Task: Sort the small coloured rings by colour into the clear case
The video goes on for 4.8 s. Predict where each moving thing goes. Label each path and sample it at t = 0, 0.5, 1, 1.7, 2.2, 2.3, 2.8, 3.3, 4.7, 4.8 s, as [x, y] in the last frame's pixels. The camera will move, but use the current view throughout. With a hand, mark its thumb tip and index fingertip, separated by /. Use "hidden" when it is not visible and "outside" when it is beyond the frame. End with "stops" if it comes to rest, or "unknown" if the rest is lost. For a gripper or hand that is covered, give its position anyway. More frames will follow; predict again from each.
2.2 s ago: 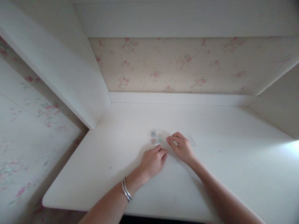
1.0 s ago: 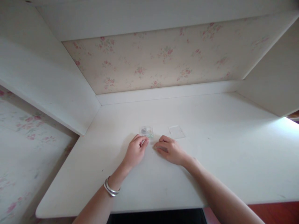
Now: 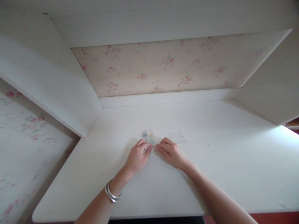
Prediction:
clear plastic lid: [178, 137] [178, 137] [178, 137] [178, 137] [178, 137] [178, 137] [178, 137] hidden [167, 131] [164, 132]
left hand: [151, 147]/[154, 147] [154, 155]/[156, 155] [154, 155]/[155, 157] [149, 133]/[150, 134] [138, 134]/[140, 134] [137, 137]/[139, 137] [137, 140]/[139, 140] [138, 140]/[140, 141] [146, 146]/[142, 131] [145, 146]/[142, 131]
right hand: [159, 148]/[156, 149] [150, 133]/[148, 133] [159, 142]/[158, 144] [157, 154]/[156, 157] [157, 154]/[157, 157] [156, 155]/[156, 157] [151, 132]/[150, 133] [164, 135]/[165, 136] [171, 130]/[170, 128] [168, 131]/[169, 126]

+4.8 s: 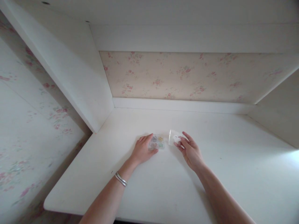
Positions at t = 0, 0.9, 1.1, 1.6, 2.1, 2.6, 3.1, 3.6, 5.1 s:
clear compartment case: [158, 142] [160, 150] [160, 151] [162, 154] stops
clear plastic lid: [177, 139] [164, 147] [164, 148] [164, 152] stops
left hand: [156, 150]/[154, 135] [162, 163]/[159, 138] [163, 163]/[159, 140] [165, 168]/[161, 142] [164, 169]/[159, 140] [162, 165]/[159, 141] [161, 166]/[159, 142] [161, 165]/[159, 143] [163, 164]/[160, 145]
right hand: [182, 138]/[182, 133] [171, 144]/[168, 139] [169, 145]/[167, 142] [168, 147]/[166, 145] [169, 147]/[165, 144] [169, 162]/[165, 143] [168, 164]/[165, 145] stops

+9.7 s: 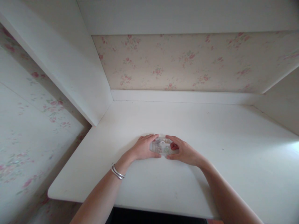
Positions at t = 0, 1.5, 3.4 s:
clear compartment case: [163, 146] [163, 146] [236, 129]
clear plastic lid: [163, 144] [163, 144] [237, 128]
left hand: [161, 158]/[160, 135] [161, 159]/[160, 136] [165, 154]/[164, 142]
right hand: [169, 157]/[166, 137] [169, 154]/[165, 137] [226, 127]/[233, 121]

